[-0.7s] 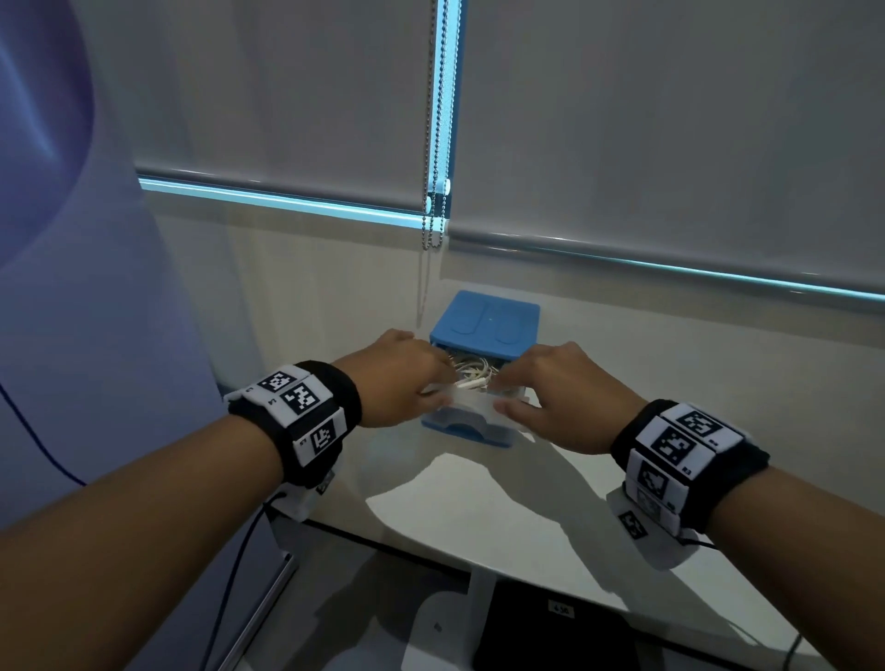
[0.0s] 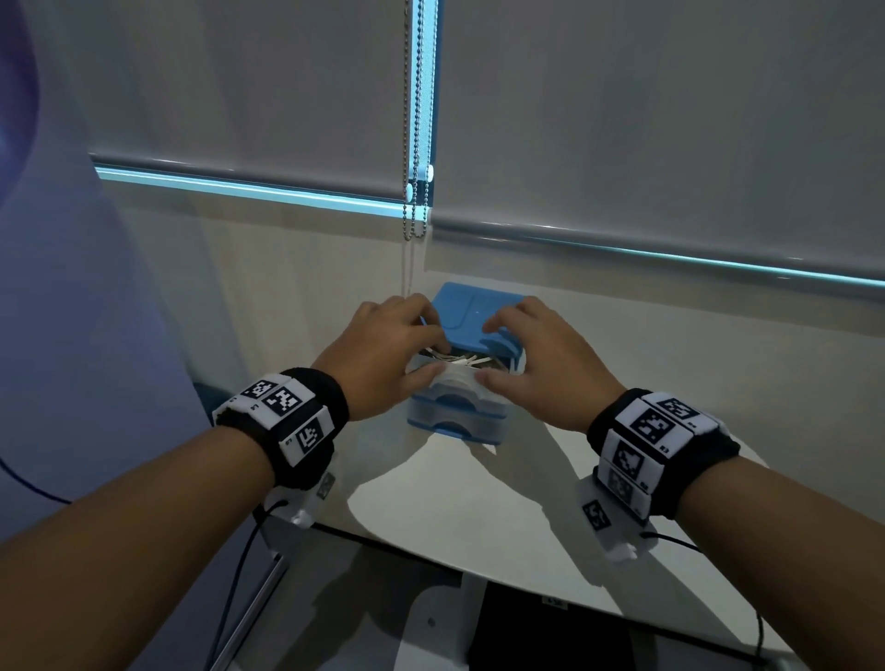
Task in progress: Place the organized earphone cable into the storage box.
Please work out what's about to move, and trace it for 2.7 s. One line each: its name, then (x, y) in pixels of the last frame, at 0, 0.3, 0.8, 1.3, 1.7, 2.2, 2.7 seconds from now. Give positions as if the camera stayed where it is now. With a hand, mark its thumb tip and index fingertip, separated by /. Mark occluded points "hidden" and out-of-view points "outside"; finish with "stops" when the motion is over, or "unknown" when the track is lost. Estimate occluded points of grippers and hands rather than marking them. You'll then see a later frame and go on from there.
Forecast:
translucent plastic drawer: (460, 380) (463, 377) (461, 366) (466, 364) (471, 365) (486, 366) (486, 366)
left hand: (442, 365)/(447, 346) (447, 370)/(451, 316) (440, 356)/(450, 322) (444, 354)/(452, 324) (447, 355)/(454, 328) (464, 329)/(449, 330) (467, 313)/(452, 318)
right hand: (475, 372)/(486, 335) (479, 374)/(492, 317) (489, 363)/(495, 319) (492, 362)/(495, 323) (495, 361)/(496, 323) (507, 344)/(497, 323) (522, 335)/(510, 319)

